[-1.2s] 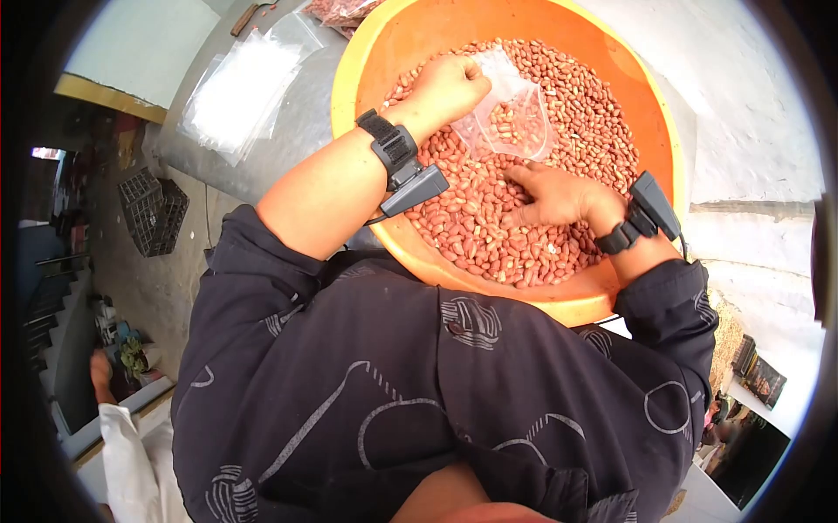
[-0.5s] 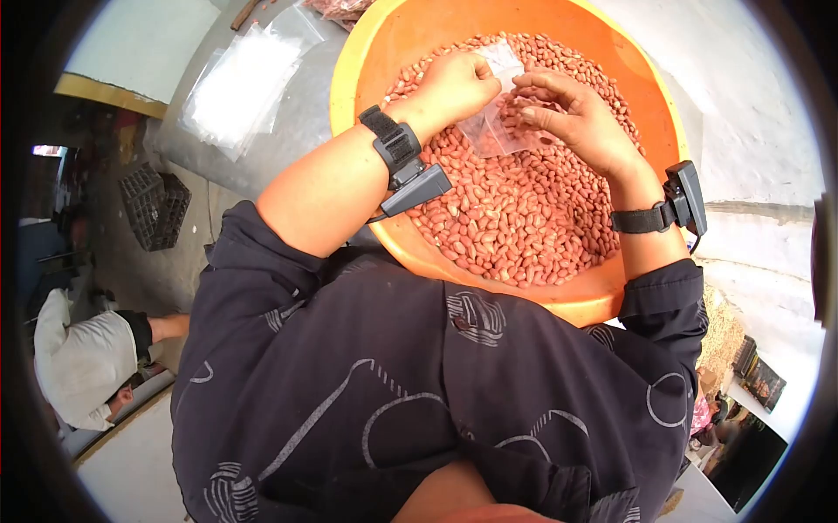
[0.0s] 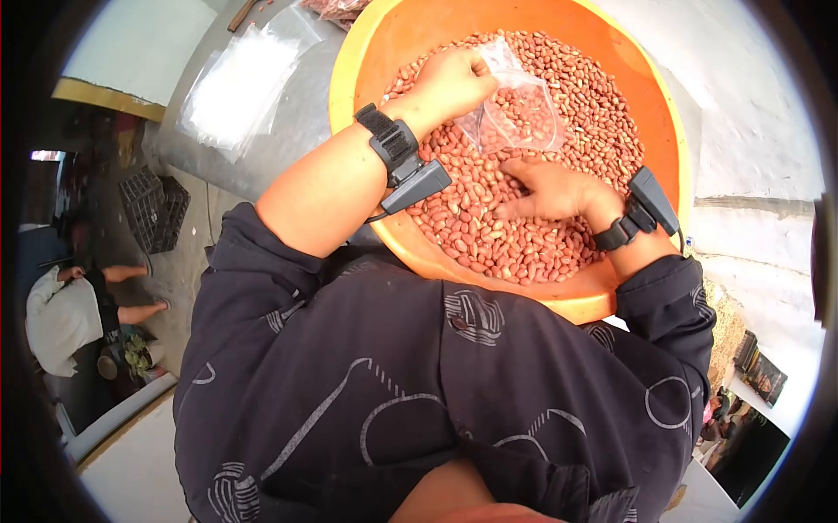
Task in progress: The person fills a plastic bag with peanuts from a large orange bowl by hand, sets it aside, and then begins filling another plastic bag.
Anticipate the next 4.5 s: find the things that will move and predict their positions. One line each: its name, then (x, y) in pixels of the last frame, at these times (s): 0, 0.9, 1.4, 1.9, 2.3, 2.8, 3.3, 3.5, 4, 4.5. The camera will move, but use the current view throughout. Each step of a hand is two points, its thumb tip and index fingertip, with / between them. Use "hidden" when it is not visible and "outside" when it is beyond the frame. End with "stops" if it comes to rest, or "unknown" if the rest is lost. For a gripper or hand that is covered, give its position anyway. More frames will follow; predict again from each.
left hand: (493, 84)/(483, 81) (494, 84)/(483, 81) (493, 82)/(483, 81) (508, 93)/(496, 91) (494, 88)/(484, 88) stops
right hand: (503, 214)/(502, 168) (561, 137)/(567, 128) (500, 242)/(475, 204) (525, 114)/(519, 101) (555, 171)/(561, 164) (509, 242)/(493, 232) (535, 130)/(531, 124) (498, 205)/(490, 169) (510, 239)/(493, 227) (545, 138)/(549, 138)

